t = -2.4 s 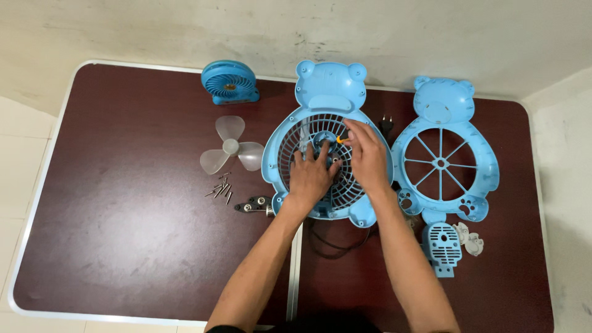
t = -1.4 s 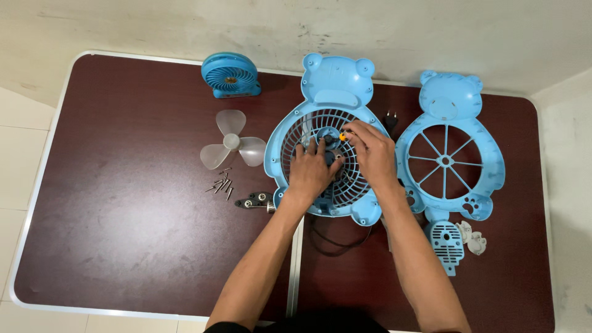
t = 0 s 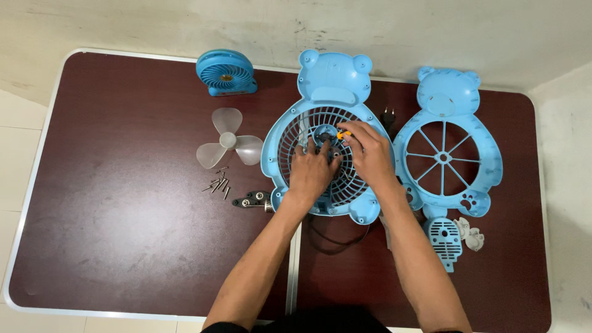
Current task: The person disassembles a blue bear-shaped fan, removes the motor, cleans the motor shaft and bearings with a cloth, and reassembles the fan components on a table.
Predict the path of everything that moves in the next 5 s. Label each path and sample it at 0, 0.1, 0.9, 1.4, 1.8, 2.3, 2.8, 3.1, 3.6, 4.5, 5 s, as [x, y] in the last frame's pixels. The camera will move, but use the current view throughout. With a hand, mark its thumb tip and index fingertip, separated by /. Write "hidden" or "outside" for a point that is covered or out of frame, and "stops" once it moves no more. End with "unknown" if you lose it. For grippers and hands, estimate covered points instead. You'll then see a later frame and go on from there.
screwdriver with black and orange handle: [343, 135] [343, 135] [341, 132] [341, 133] [342, 134] [342, 133] [339, 134] [339, 135] [344, 127] [326, 128] [321, 131]
right hand: [347, 137]/[340, 125] [347, 136]/[341, 125] [340, 129]/[341, 122] [340, 129]/[342, 121] [341, 129]/[342, 120] [344, 130]/[342, 116] [338, 132]/[334, 122] [338, 132]/[337, 123] [344, 125]/[353, 116] [325, 130]/[328, 117] [322, 129]/[321, 121]

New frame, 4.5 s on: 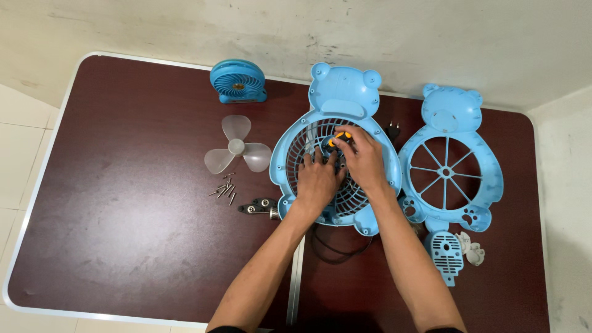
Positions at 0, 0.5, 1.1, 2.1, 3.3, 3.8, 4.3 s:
screwdriver with black and orange handle: [337, 140] [332, 142] [341, 139] [385, 204] stops
left hand: [346, 169]/[334, 151] [345, 169]/[334, 150] [347, 168]/[334, 151] [314, 208]/[312, 195] [309, 213]/[312, 202] [310, 212]/[312, 201] [314, 214]/[312, 203]
right hand: [336, 141]/[339, 129] [333, 140]/[333, 132] [347, 134]/[349, 123] [413, 197]/[408, 185] [407, 193]/[399, 183] stops

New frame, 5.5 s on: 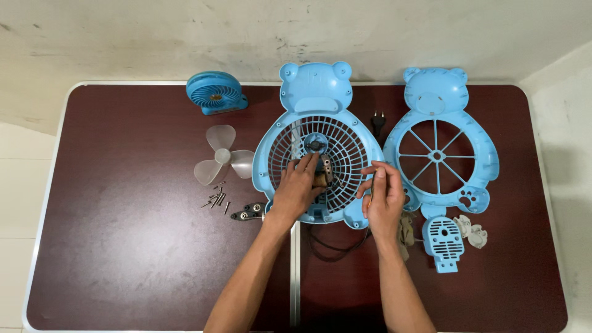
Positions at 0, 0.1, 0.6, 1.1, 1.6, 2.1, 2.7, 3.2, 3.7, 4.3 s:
screwdriver with black and orange handle: hidden hidden [369, 200] [393, 194] [409, 192] [394, 186] [397, 204] stops
grey-beige cleaning cloth: [406, 234] [406, 234] [406, 234] [406, 234] [406, 234] [406, 234] [383, 237] [369, 242] [310, 232] [323, 217]
left hand: [321, 192]/[316, 152] [321, 192]/[316, 152] [318, 186]/[320, 159] [312, 193]/[311, 188] [302, 210]/[303, 203] [306, 216]/[305, 208] [312, 218]/[311, 211] [332, 230]/[331, 216] [282, 227]/[283, 216] [242, 206]/[238, 205]
right hand: [381, 172]/[371, 165] [380, 172]/[371, 165] [374, 171]/[373, 161] [415, 170]/[417, 161] [403, 188]/[414, 183] [390, 185]/[399, 180] [381, 241]/[393, 215] [381, 224]/[393, 226] [333, 195]/[347, 186] [346, 191]/[362, 181]

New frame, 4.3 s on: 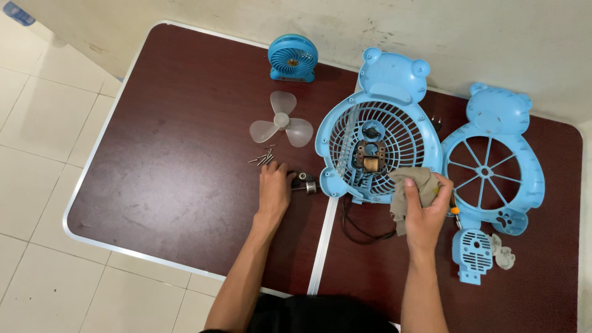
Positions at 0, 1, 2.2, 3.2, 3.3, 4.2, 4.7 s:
grey-beige cleaning cloth: [411, 191] [394, 205] [410, 207] [400, 214] [403, 217] [399, 225] [405, 220]
black bearing bracket: [302, 176] [360, 189] [375, 195] [369, 197] [370, 199] [371, 195] hidden
left hand: [292, 174]/[287, 172] [353, 201]/[355, 186] [367, 202]/[376, 186] [365, 208]/[370, 185] [371, 212]/[374, 187] [363, 210]/[367, 188] [361, 212]/[366, 193]
right hand: [409, 180]/[427, 175] [373, 187]/[383, 181] [383, 188]/[391, 180] [373, 200]/[382, 197] [386, 196]/[397, 189] [370, 205]/[388, 196] [372, 203]/[378, 189]

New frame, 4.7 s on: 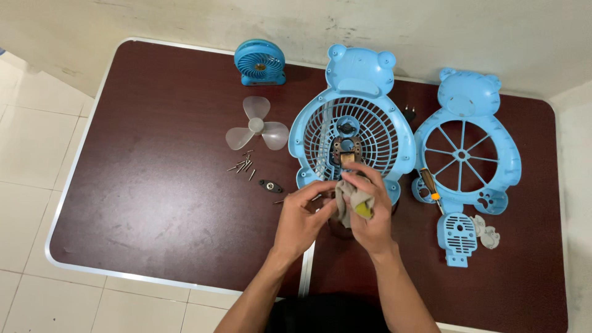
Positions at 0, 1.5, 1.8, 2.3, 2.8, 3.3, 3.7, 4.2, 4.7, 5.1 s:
grey-beige cleaning cloth: [354, 201] [352, 207] [369, 191] [360, 198] [363, 202] [360, 205] [360, 203] [360, 200] [361, 204] [357, 204]
left hand: [336, 204]/[339, 185] [334, 204]/[337, 190] [335, 200]/[338, 185] [338, 200]/[340, 185] [335, 194]/[332, 192] [345, 206]/[349, 194] [339, 200]/[346, 194] [342, 202]/[351, 194] [337, 205]/[349, 194] [337, 205]/[347, 189]
right hand: [344, 194]/[348, 179] [360, 187]/[355, 178] [389, 174]/[390, 165] [360, 186]/[358, 176] [367, 180]/[366, 172] [354, 183]/[354, 179] [357, 184]/[354, 180] [354, 183]/[353, 175] [349, 192]/[351, 188] [347, 186]/[348, 183]

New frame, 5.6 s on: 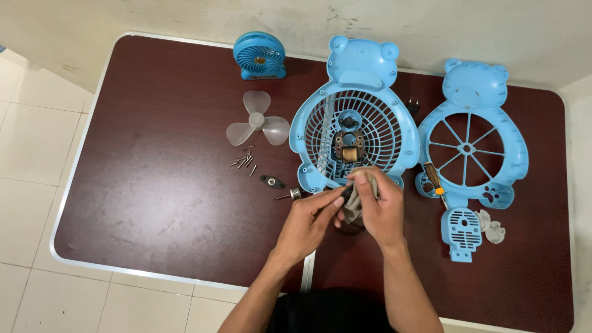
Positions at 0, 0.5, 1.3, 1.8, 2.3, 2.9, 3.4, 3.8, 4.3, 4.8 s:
grey-beige cleaning cloth: [357, 199] [362, 196] [358, 201] [355, 185] [349, 209] [355, 195] [354, 202] [354, 197] [361, 192] [359, 192]
black bearing bracket: [347, 193] [354, 189] [341, 187] [335, 185] [337, 189] [337, 190] [327, 191] [319, 191] [265, 167] [267, 164]
left hand: [341, 202]/[351, 185] [344, 201]/[354, 186] [338, 199]/[338, 180] [330, 195]/[332, 178] [338, 192]/[345, 182] [338, 196]/[340, 182] [343, 212]/[344, 192] [325, 200]/[323, 179] [264, 171]/[258, 164] [265, 168]/[258, 155]
right hand: [357, 175]/[350, 176] [375, 171]/[357, 171] [350, 183]/[350, 176] [342, 186]/[337, 164] [349, 185]/[343, 183] [350, 190]/[343, 173] [341, 187]/[343, 185] [360, 169]/[356, 170] [371, 162]/[366, 166] [367, 162]/[362, 166]

